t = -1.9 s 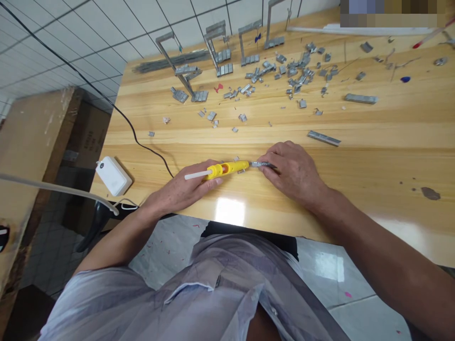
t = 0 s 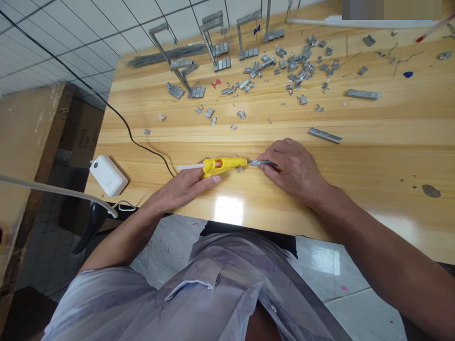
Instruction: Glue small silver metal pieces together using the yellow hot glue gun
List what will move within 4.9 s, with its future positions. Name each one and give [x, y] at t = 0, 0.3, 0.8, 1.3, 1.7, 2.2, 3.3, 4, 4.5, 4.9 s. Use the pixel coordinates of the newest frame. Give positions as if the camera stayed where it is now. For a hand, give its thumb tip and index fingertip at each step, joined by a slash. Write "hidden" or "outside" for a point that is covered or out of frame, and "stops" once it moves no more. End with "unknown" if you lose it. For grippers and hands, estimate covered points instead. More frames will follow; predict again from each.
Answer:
yellow hot glue gun: [223, 166] [223, 166] [223, 165] [224, 166] [224, 166] [223, 163] [224, 164] [225, 166] [226, 167] [185, 142]
left hand: [221, 178]/[216, 184] [222, 177]/[216, 184] [222, 178]/[218, 182] [223, 178]/[218, 183] [222, 178]/[217, 183] [223, 176]/[227, 172] [224, 176]/[214, 184] [224, 177]/[215, 185] [223, 178]/[218, 183] unknown

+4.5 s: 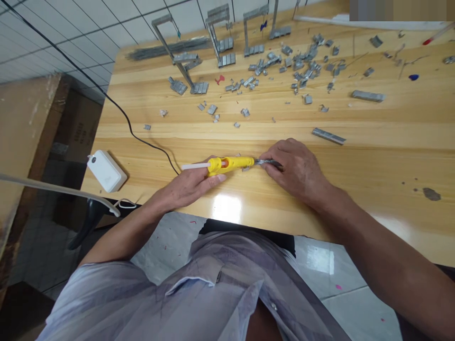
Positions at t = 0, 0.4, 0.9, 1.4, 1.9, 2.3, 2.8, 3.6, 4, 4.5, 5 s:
yellow hot glue gun: [228, 165] [186, 139] [138, 108] [154, 124] [157, 126] [153, 125] [208, 162] [227, 168] stops

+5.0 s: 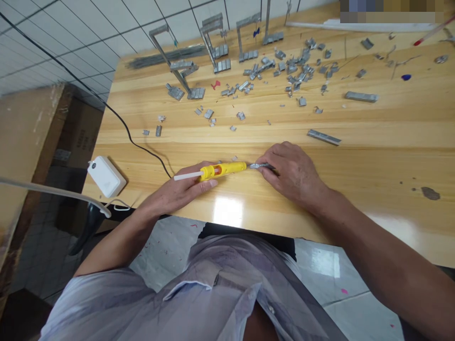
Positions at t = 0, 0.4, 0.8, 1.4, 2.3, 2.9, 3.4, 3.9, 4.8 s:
yellow hot glue gun: [221, 170] [224, 170] [218, 170] [219, 166] [219, 160] [218, 158] [218, 158] [220, 158] [124, 97]
left hand: [218, 182]/[219, 177] [220, 181]/[223, 177] [214, 182]/[218, 177] [215, 181]/[223, 175] [214, 175]/[218, 174] [214, 174]/[222, 169] [214, 174]/[222, 170] [214, 174]/[217, 175] [129, 124]/[133, 122]

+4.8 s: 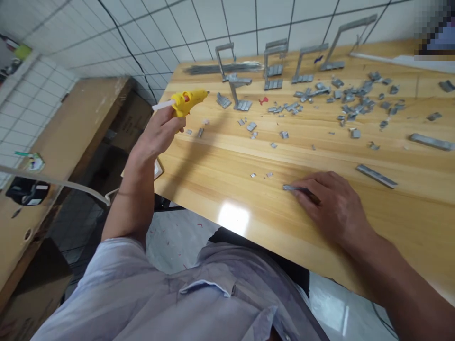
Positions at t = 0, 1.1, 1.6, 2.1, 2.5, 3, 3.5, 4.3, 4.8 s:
yellow hot glue gun: [188, 101] [186, 111] stops
small silver metal piece: [253, 175] [253, 175] [253, 175] [252, 176] [249, 178] [262, 186] [280, 196] [284, 191] [286, 188]
left hand: [181, 123]/[185, 122] [189, 117]/[186, 109] [251, 178]/[258, 172] [246, 175]/[252, 176] [247, 179]/[249, 178] [252, 179]/[249, 177] [282, 202]/[276, 198] [287, 213]/[286, 198] [268, 181]/[269, 182]
right hand: [296, 189]/[294, 189] [297, 188]/[294, 187] [294, 189]/[292, 188] [294, 191]/[292, 187] [295, 190]/[295, 185] [299, 188]/[296, 183] [297, 202]/[294, 197] [290, 207]/[282, 206] [293, 190]/[290, 192]

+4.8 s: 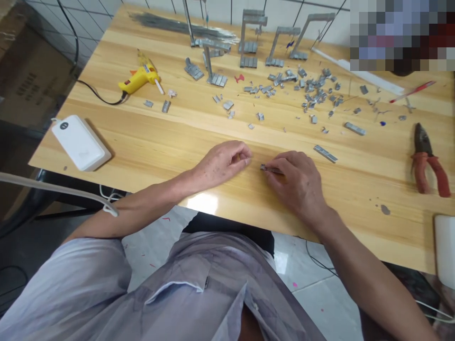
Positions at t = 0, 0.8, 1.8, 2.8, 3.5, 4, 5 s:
long silver staple strip: [270, 169] [269, 167] [271, 169] [277, 163] [274, 161] [263, 157] [260, 162]
small silver metal piece: [263, 168] [262, 167] hidden [269, 159] [268, 150] [262, 145] [261, 148]
left hand: [248, 161]/[248, 162] [256, 168]/[255, 166] [260, 167]/[259, 167] [269, 173]/[272, 157] [263, 152]/[267, 151] [255, 147]/[262, 148] [253, 149]/[259, 152]
right hand: [269, 168]/[267, 171] [267, 168]/[265, 165] [272, 171]/[263, 171] [277, 164]/[276, 164] [273, 151]/[276, 155] [262, 147]/[265, 148] [260, 149]/[263, 152]

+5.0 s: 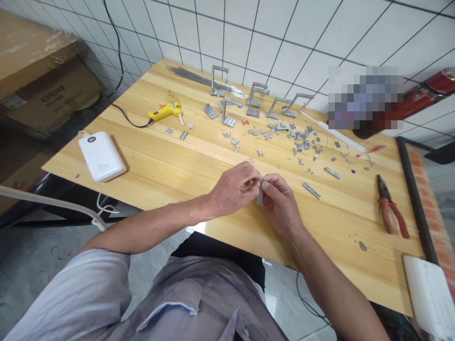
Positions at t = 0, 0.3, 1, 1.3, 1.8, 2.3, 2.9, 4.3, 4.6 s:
long silver staple strip: [260, 192] [264, 192] [281, 177] [290, 178] [282, 179] [282, 181] [284, 186] stops
small silver metal piece: [261, 181] [262, 181] [277, 173] [284, 172] [275, 173] [275, 175] [280, 184] [280, 187] [279, 180]
left hand: [255, 182]/[260, 185] [264, 182]/[261, 182] [284, 170]/[271, 169] [289, 179]/[276, 159] [281, 179]/[273, 171] [275, 179]/[275, 174] [283, 188]/[277, 180] [285, 190]/[279, 184] [283, 182]/[275, 177]
right hand: [260, 182]/[262, 184] [264, 181]/[266, 182] [276, 180]/[276, 176] [287, 180]/[286, 177] [280, 182]/[283, 181] [280, 185]/[281, 179] [286, 184]/[284, 189] [287, 187]/[284, 194] [291, 185]/[290, 188]

